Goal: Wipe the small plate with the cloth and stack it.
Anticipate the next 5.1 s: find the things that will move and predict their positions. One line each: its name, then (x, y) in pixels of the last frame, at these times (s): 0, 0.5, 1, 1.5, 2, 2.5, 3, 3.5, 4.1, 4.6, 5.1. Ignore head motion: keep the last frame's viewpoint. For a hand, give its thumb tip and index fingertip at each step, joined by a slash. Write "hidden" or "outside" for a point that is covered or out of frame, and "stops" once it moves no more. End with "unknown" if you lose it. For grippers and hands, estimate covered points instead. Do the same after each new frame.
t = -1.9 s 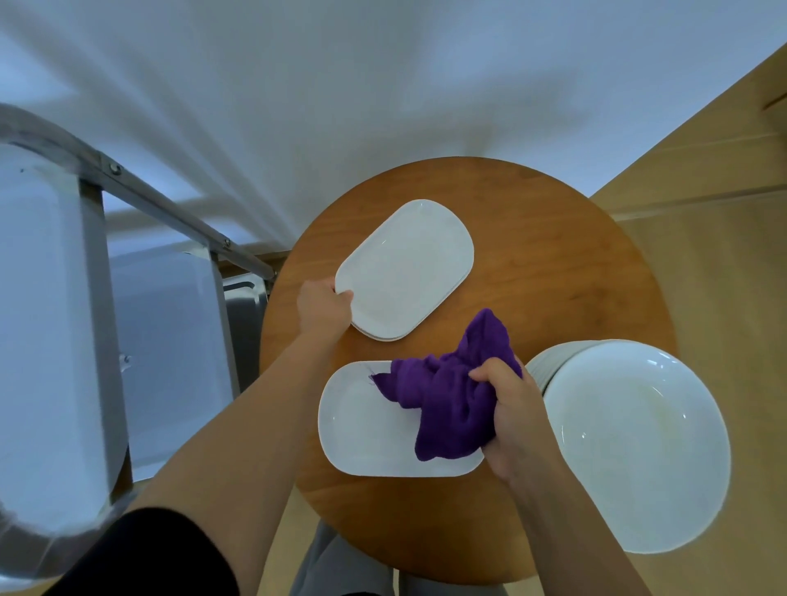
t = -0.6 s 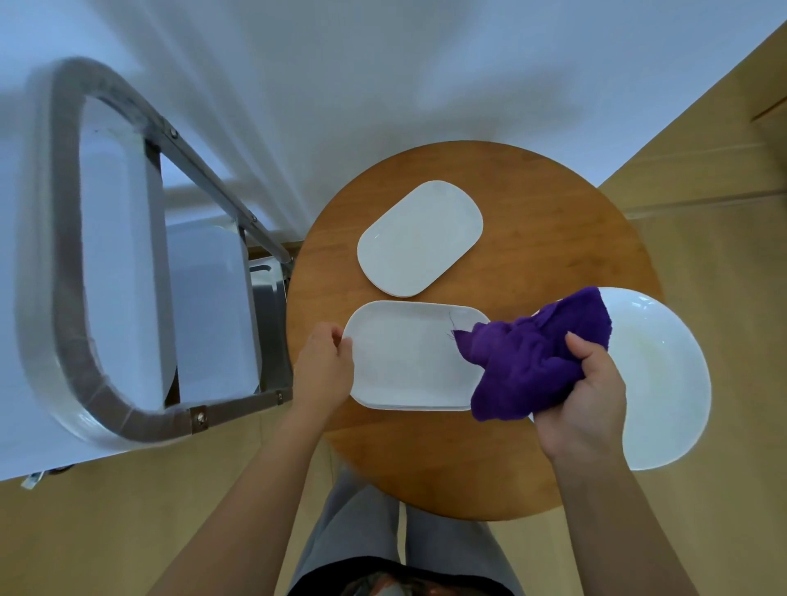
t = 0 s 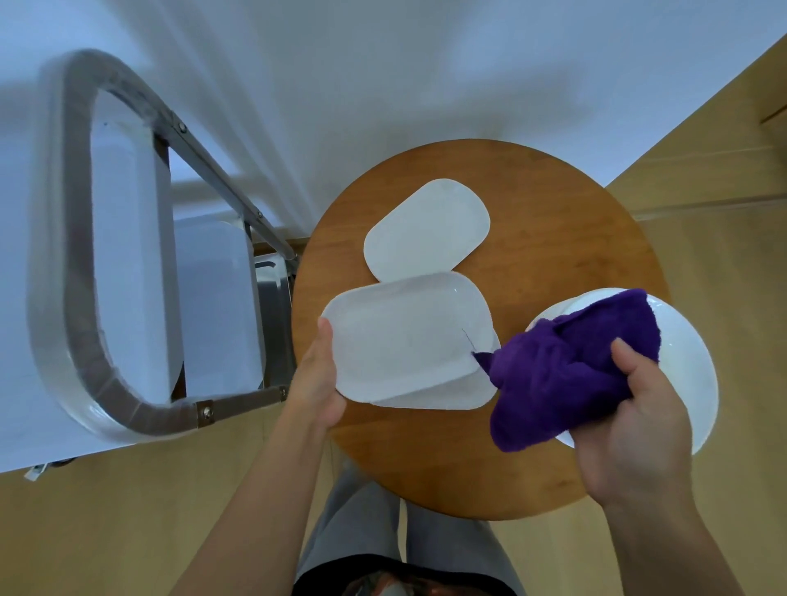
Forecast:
purple cloth: (568, 366) (501, 295) (463, 300) (428, 315) (447, 332) (478, 302) (403, 323) (483, 310) (490, 337) (493, 388) (447, 366)
small white oblong plate: (408, 337) (417, 337) (427, 316) (431, 284) (424, 314) (392, 322) (393, 405) (411, 303) (371, 310) (372, 378) (396, 337)
left hand: (325, 312)/(354, 311) (338, 313)/(369, 311) (334, 284)/(371, 278) (319, 277)/(384, 285) (310, 274)/(348, 285) (280, 265)/(325, 278) (351, 266)/(389, 316) (350, 319)/(360, 312) (301, 297)/(321, 298) (330, 307)/(346, 306) (326, 285)/(362, 308)
right hand: (603, 336)/(603, 320) (463, 318)/(499, 282) (407, 296)/(426, 262) (361, 340)/(349, 328) (389, 394)/(383, 370) (457, 326)/(461, 280) (408, 377)/(378, 308) (461, 281)/(490, 271) (450, 329)/(462, 280) (453, 400)/(431, 358) (421, 329)/(436, 309)

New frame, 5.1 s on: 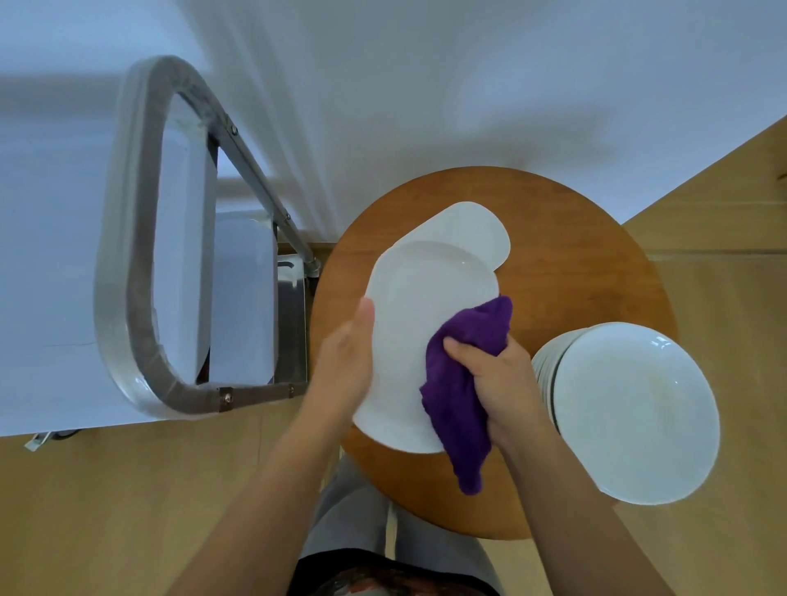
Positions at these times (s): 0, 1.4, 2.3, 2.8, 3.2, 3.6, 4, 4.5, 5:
purple cloth: (461, 379) (504, 368) (434, 332) (427, 341) (488, 370) (502, 360) (500, 354) (509, 331) (534, 344)
small white oblong plate: (424, 344) (438, 343) (445, 349) (440, 346) (434, 352) (439, 336) (477, 319) (453, 322) (424, 339)
left hand: (358, 290)/(388, 315) (379, 363)/(404, 327) (385, 317)/(446, 340) (354, 311)/(410, 315) (340, 322)/(386, 312) (403, 341)/(407, 328) (511, 366)/(479, 362) (545, 428)/(483, 325) (329, 271)/(355, 276)
right hand: (441, 341)/(456, 323) (526, 332)/(515, 329) (408, 271)/(490, 241) (398, 302)/(476, 256) (491, 290)/(500, 302) (523, 291)/(521, 307) (528, 278)/(457, 289) (465, 336)/(488, 333) (493, 307)/(506, 275)

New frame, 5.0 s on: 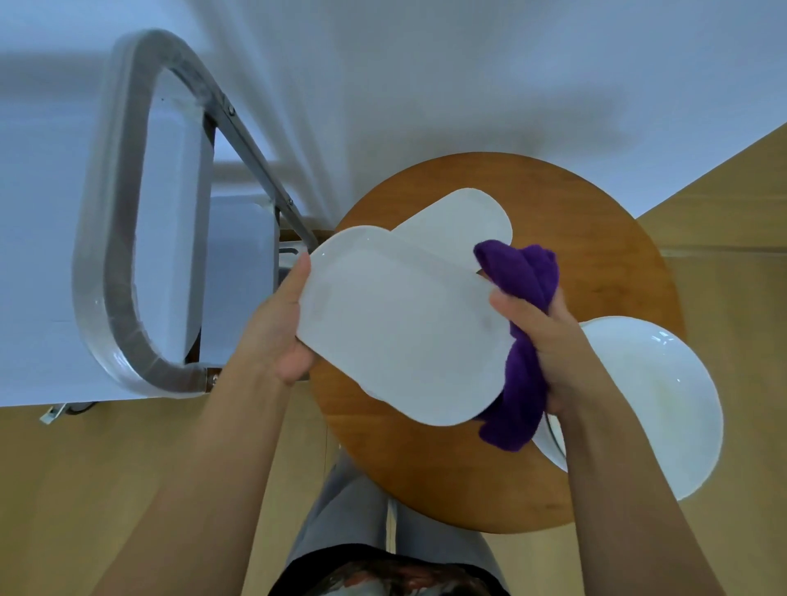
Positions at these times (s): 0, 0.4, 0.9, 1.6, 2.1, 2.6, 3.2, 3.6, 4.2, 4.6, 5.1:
purple cloth: (521, 334) (494, 325) (489, 353) (498, 329) (488, 336) (485, 373) (458, 372) (395, 316) (417, 281) (453, 280) (466, 297)
small white oblong plate: (406, 326) (405, 288) (425, 227) (462, 224) (446, 223) stops
small white oblong plate: (415, 375) (415, 375) (415, 375) (415, 375) (415, 375) (416, 365) (427, 355) (437, 330) (420, 309) (395, 296) (416, 278)
left hand: (313, 253)/(344, 260) (312, 244)/(336, 250) (332, 244)/(357, 244) (391, 263)/(393, 279) (379, 298)/(370, 312) (353, 334)/(352, 347) (366, 299)/(398, 319) (334, 291)/(381, 305) (317, 274)/(368, 288) (302, 261)/(345, 264) (325, 279)/(362, 291)
right hand: (478, 295)/(497, 262) (497, 292)/(537, 258) (485, 313)/(519, 296) (497, 291)/(527, 278) (499, 292)/(512, 272) (482, 332)/(500, 324) (453, 329)/(477, 317) (352, 345)/(364, 309) (382, 276)/(414, 241) (447, 243)/(488, 212) (462, 266)/(477, 274)

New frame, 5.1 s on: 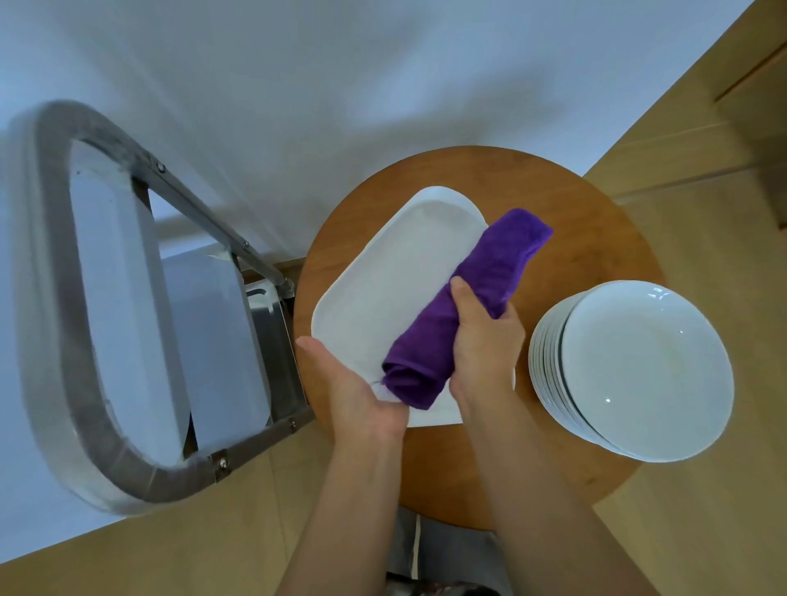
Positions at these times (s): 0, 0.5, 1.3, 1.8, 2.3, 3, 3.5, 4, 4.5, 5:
purple cloth: (465, 305) (484, 330) (457, 398) (442, 278) (416, 342) (474, 358) (475, 386) (479, 319) (487, 353) (516, 354)
small white oblong plate: (403, 295) (425, 326) (421, 302) (471, 351) (429, 319) (422, 320) (414, 282) (399, 292) (421, 322) (467, 361)
left hand: (315, 325)/(355, 325) (384, 273)/(396, 283) (357, 256)/(389, 268) (393, 283)/(437, 290) (341, 293)/(380, 299) (337, 273)/(377, 286) (394, 299)/(372, 266) (382, 290)/(365, 276) (396, 314)/(389, 298) (441, 327)/(447, 315)
right hand: (453, 275)/(469, 279) (452, 301)/(466, 297) (483, 347)/(484, 360) (401, 270)/(411, 239) (389, 339)/(371, 318) (441, 381)/(463, 352) (500, 336)/(497, 317) (455, 338)/(502, 306) (454, 319)/(484, 289) (467, 315)/(490, 291)

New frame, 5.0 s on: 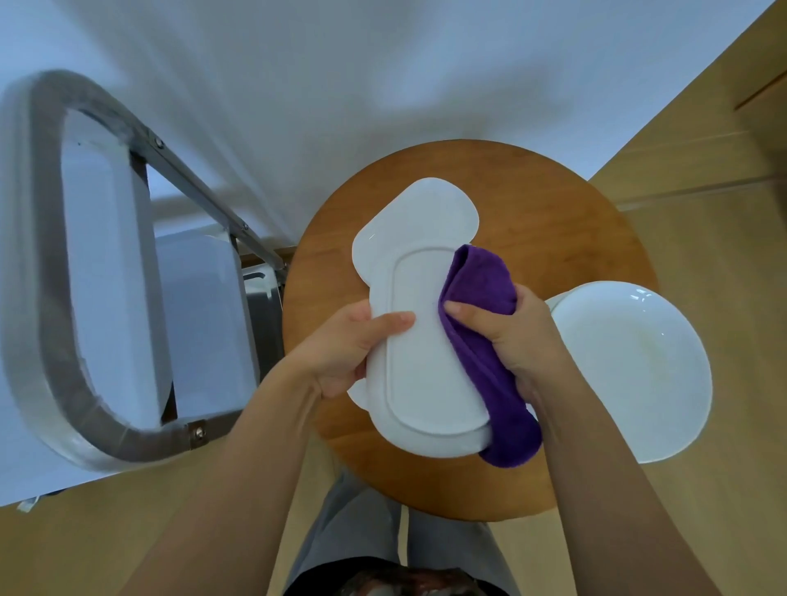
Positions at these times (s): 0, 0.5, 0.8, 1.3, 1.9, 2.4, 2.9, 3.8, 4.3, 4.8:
purple cloth: (488, 344) (484, 320) (498, 331) (478, 380) (474, 362) (483, 333) (482, 317) (434, 344) (529, 305) (509, 301)
small white oblong plate: (430, 344) (449, 302) (425, 333) (396, 385) (426, 397) (420, 350) (372, 364) (398, 260) (417, 220) (426, 228)
left hand: (414, 312)/(425, 302) (367, 303)/(368, 307) (353, 295)/(362, 291) (411, 272)/(408, 273) (441, 236)/(446, 266) (313, 192)/(332, 224) (347, 346)/(400, 309) (363, 253)/(376, 246) (375, 216)/(367, 213) (360, 241)/(354, 210)
right hand: (441, 302)/(470, 281) (479, 279)/(527, 284) (473, 301)/(503, 273) (444, 393)/(435, 336) (424, 356)/(427, 297) (468, 265)/(475, 296) (493, 290)/(488, 300) (432, 340)/(434, 364) (559, 288)/(540, 292) (526, 280)/(506, 282)

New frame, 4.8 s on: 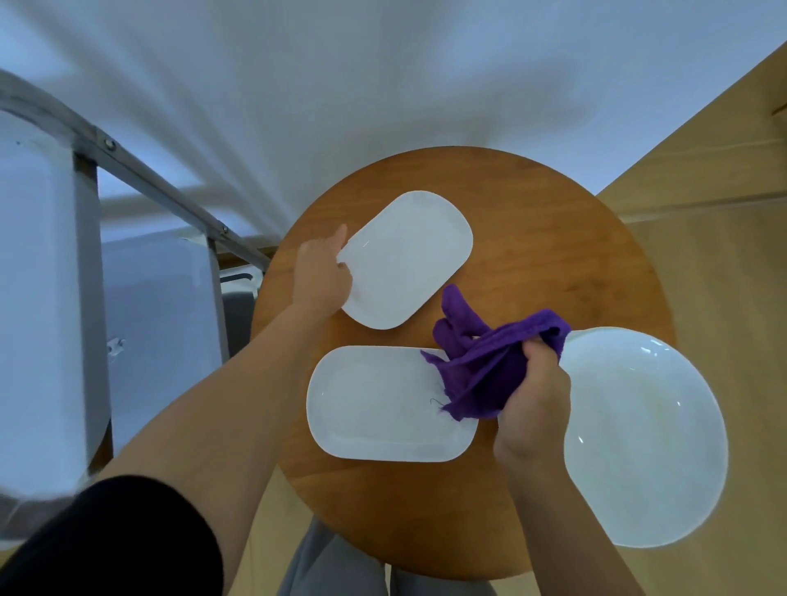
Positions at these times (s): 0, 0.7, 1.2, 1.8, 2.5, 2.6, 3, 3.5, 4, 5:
purple cloth: (492, 356) (490, 374) (498, 385) (504, 389) (436, 339) (431, 325) (325, 377) (301, 376) (357, 378) (396, 401)
small white oblong plate: (403, 259) (376, 266) stops
small white oblong plate: (392, 403) (394, 398) (393, 399) (389, 404) (367, 401) (370, 399) (383, 382) (364, 335) (357, 302) (341, 328)
left hand: (340, 258)/(335, 222) (312, 377)/(311, 368) (306, 379)/(308, 380) (318, 356)/(332, 368) (242, 385)/(301, 375) (244, 378)/(300, 372) (271, 358)/(309, 330) (230, 336)/(308, 353) (222, 349)/(290, 352) (247, 356)/(294, 340)
right hand: (516, 329)/(488, 337) (518, 340)/(494, 349) (522, 350)/(500, 351) (536, 356)/(516, 357) (398, 374)/(431, 309) (390, 359)/(425, 298) (269, 379)/(319, 341) (259, 418)/(266, 366) (336, 398)/(388, 373) (355, 389)/(365, 385)

